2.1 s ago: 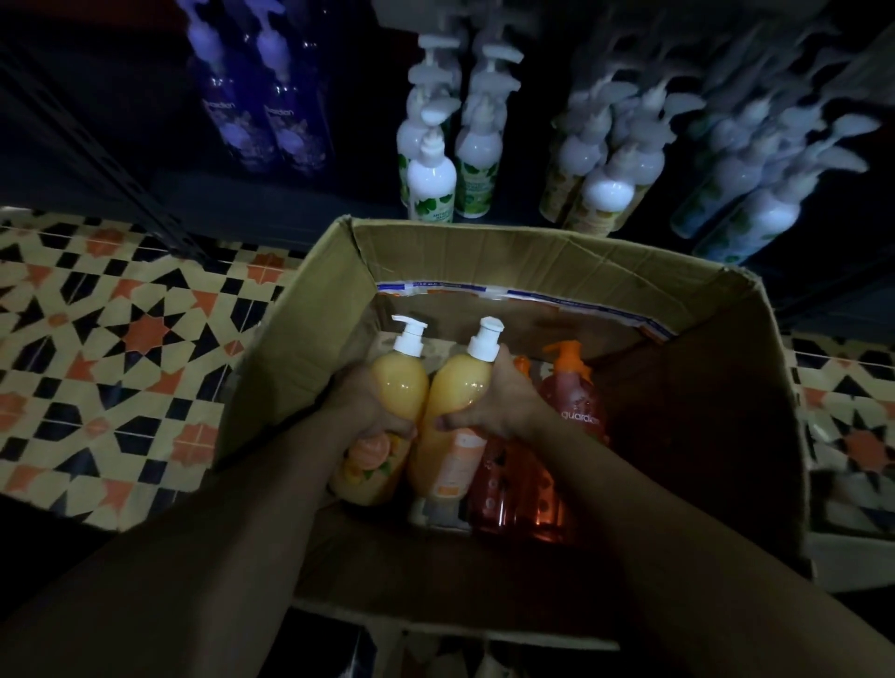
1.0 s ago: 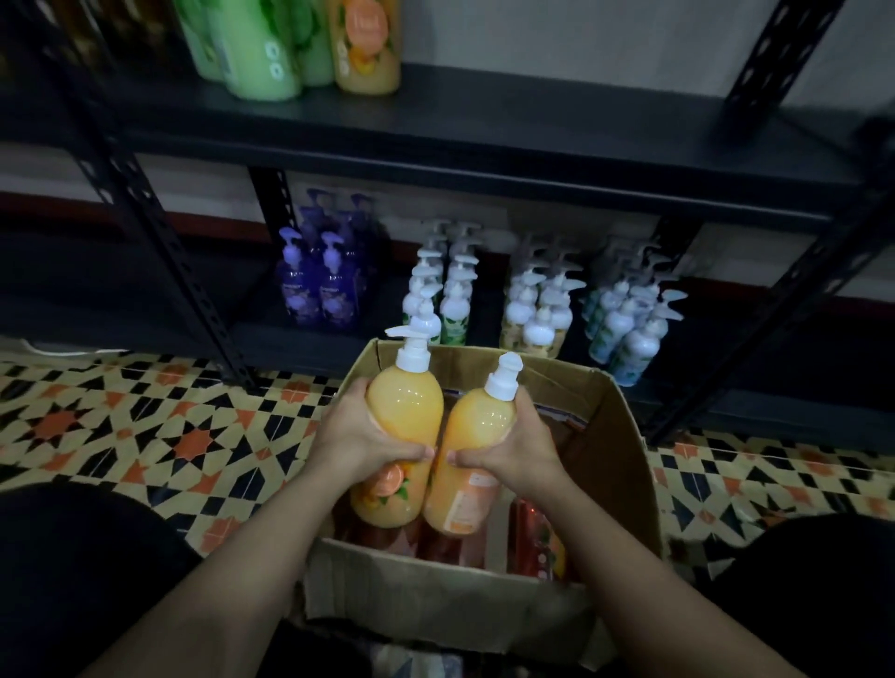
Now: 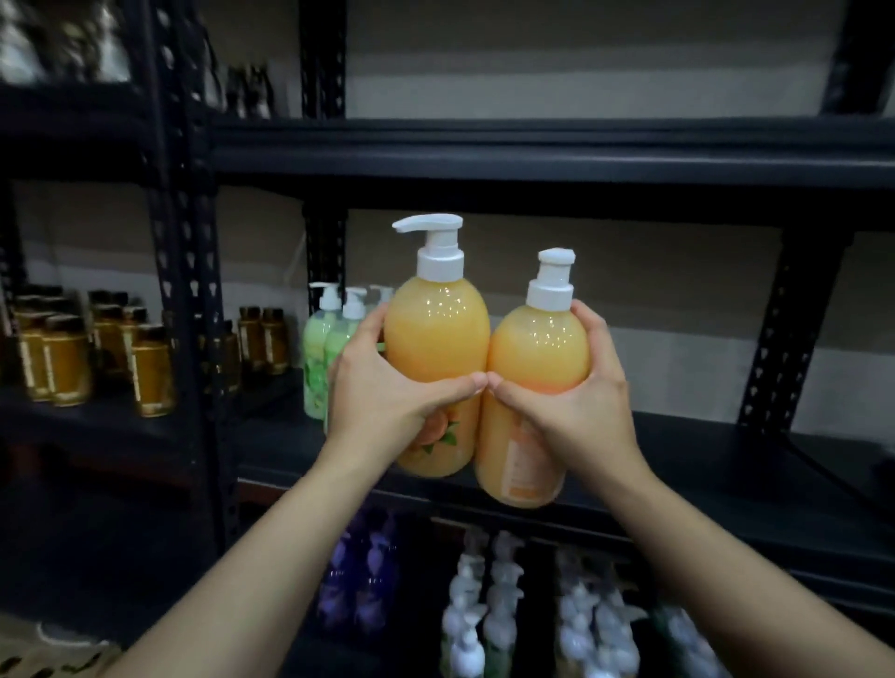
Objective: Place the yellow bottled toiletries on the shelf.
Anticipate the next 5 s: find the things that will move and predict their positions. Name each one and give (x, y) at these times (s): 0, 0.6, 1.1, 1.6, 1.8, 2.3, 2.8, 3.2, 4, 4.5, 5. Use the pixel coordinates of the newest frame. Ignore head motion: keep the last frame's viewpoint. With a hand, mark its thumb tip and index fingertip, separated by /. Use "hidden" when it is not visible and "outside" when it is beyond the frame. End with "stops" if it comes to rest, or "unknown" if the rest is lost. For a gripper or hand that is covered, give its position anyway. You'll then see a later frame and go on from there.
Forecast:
yellow peach pump bottle: (436, 366) (448, 356) (450, 388) (451, 388) (451, 389) (451, 387) (451, 388) (454, 387) stops
yellow peach pump bottle: (531, 398) (523, 379) (541, 389) (548, 400) (551, 400) (516, 362) (510, 385) stops
left hand: (486, 380)/(396, 297) (483, 355)/(426, 321) (482, 379)/(429, 353) (482, 386)/(421, 365) (478, 386)/(418, 365) (474, 386)/(413, 364) (474, 388)/(415, 364) (476, 389)/(419, 365) (474, 416)/(421, 376) stops
right hand: (488, 382)/(562, 293) (490, 356)/(548, 301) (506, 366)/(563, 310) (513, 376)/(571, 321) (515, 373)/(574, 320) (486, 337)/(537, 298) (483, 366)/(524, 325) (495, 397)/(525, 333) (485, 400)/(532, 332) stops

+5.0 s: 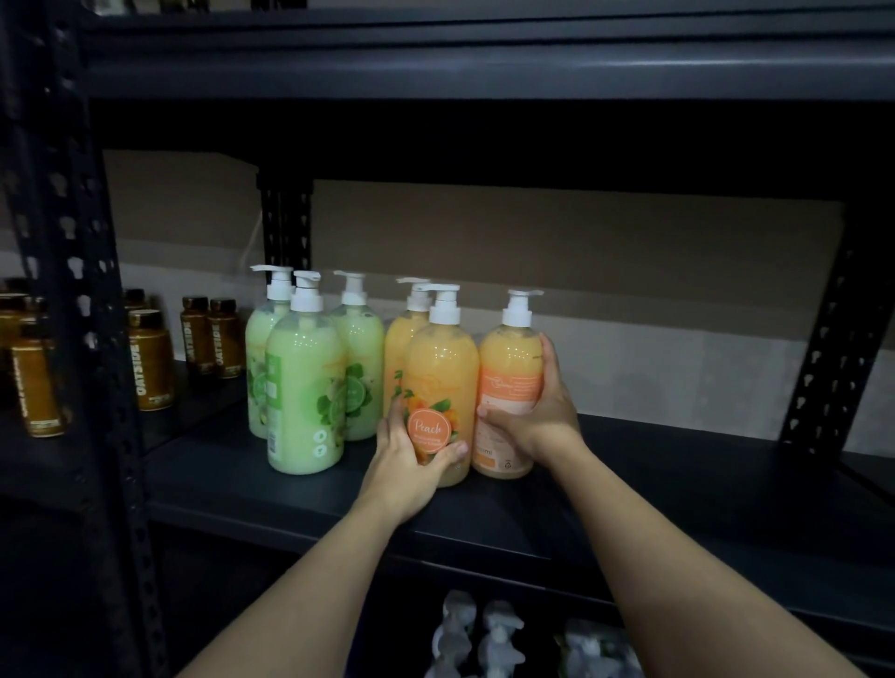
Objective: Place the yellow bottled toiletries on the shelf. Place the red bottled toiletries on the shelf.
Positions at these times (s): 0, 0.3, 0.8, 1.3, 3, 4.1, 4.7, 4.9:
yellow peach pump bottle: (509, 397) (509, 397) (498, 379) stops
red bottle with orange pump: hidden hidden hidden outside outside outside outside (659, 410)
left hand: (465, 440)/(396, 389) (466, 440)/(397, 389) (456, 434)/(402, 412) outside/(508, 625) outside outside (694, 658)/(541, 418) (655, 461)/(534, 311)
right hand: (470, 411)/(537, 327) (472, 410)/(541, 327) (496, 431)/(562, 349) (567, 677)/(623, 532) outside outside (681, 605)/(762, 460) (641, 459)/(716, 366)

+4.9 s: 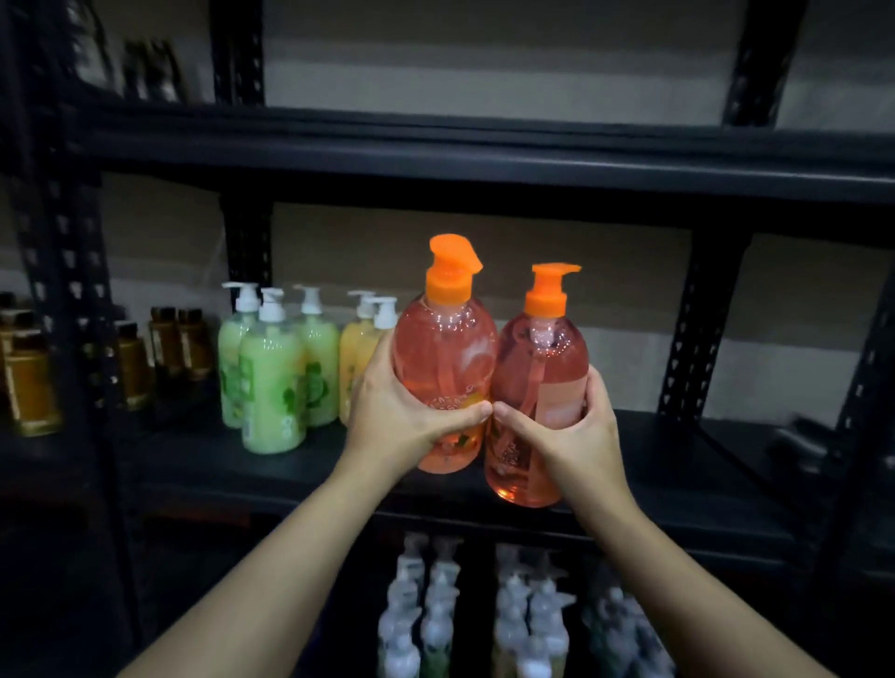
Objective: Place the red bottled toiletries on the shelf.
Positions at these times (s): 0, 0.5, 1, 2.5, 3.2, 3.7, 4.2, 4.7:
red bottle with orange pump: (445, 375) (454, 361) (463, 401) stops
red bottle with orange pump: (537, 403) (526, 390) (543, 402) (534, 376) (524, 398) stops
left hand: (497, 413)/(431, 324) (491, 370)/(435, 330) (496, 411)/(445, 368) (490, 409)/(440, 386) (491, 411)/(437, 387) (490, 418)/(439, 390) stops
right hand: (492, 413)/(548, 356) (494, 394)/(535, 363) (511, 401)/(551, 374) (504, 374)/(546, 347) (494, 400)/(530, 375) (493, 404)/(533, 380) stops

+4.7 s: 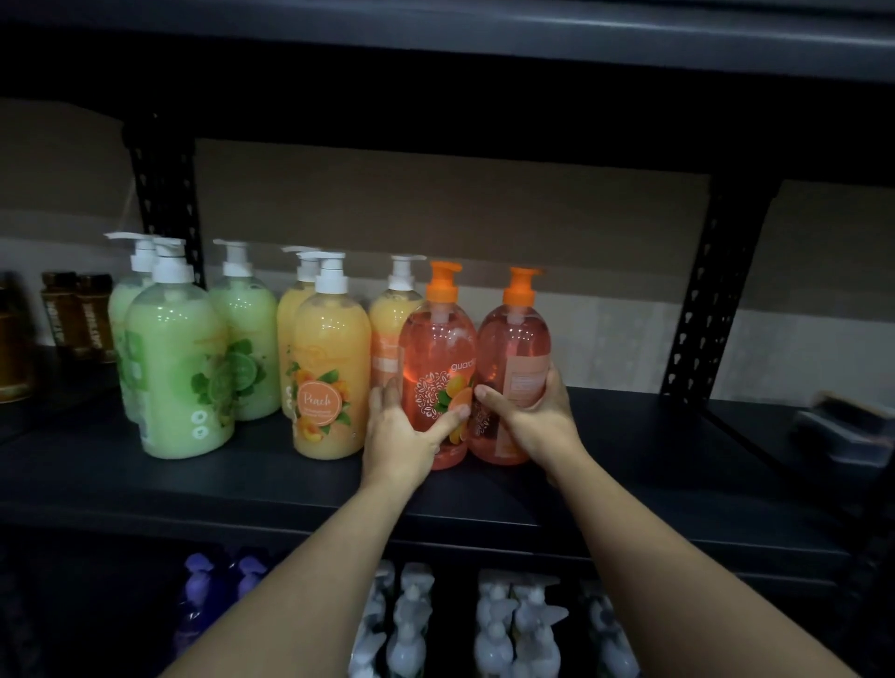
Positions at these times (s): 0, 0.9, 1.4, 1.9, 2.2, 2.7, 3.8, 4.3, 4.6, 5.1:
red bottle with orange pump: hidden outside outside outside outside outside (649, 361) (616, 377) (608, 393) (603, 394)
left hand: (470, 404)/(402, 378) outside outside outside outside outside (548, 489)/(506, 446) (550, 497)/(507, 472) stops
right hand: (469, 388)/(527, 358) outside outside outside outside outside (588, 347)/(651, 315) (568, 358)/(632, 339) (561, 374)/(625, 356) (560, 385)/(615, 366)

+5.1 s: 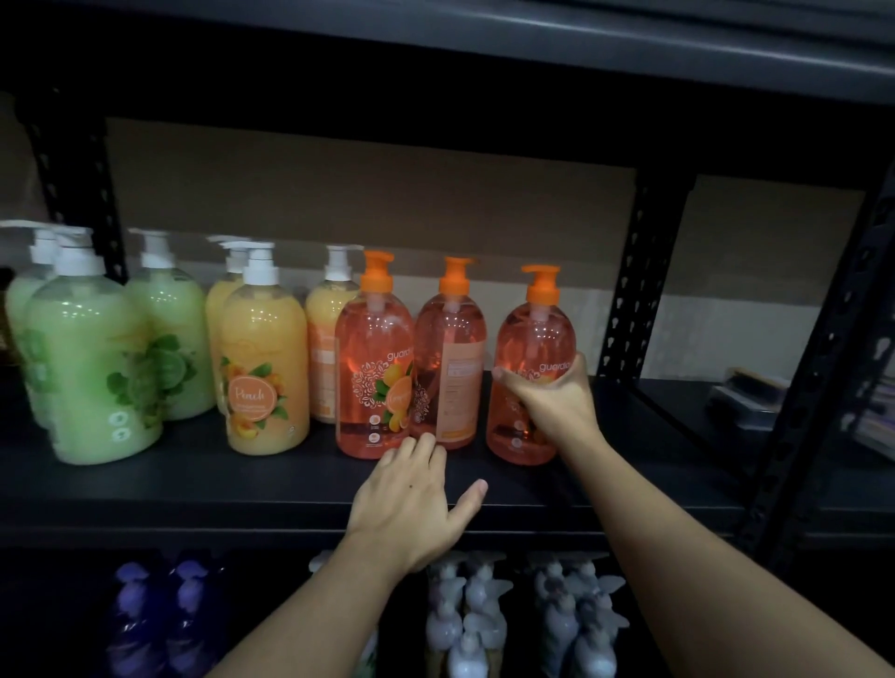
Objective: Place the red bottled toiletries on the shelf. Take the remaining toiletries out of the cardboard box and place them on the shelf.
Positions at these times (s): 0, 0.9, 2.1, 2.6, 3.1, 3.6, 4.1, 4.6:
left hand: (483, 478)/(446, 459) (483, 478)/(444, 457) (496, 496)/(467, 463) outside outside outside outside outside
right hand: (494, 371)/(547, 350) (483, 368)/(541, 351) (568, 434)/(609, 382) outside unknown

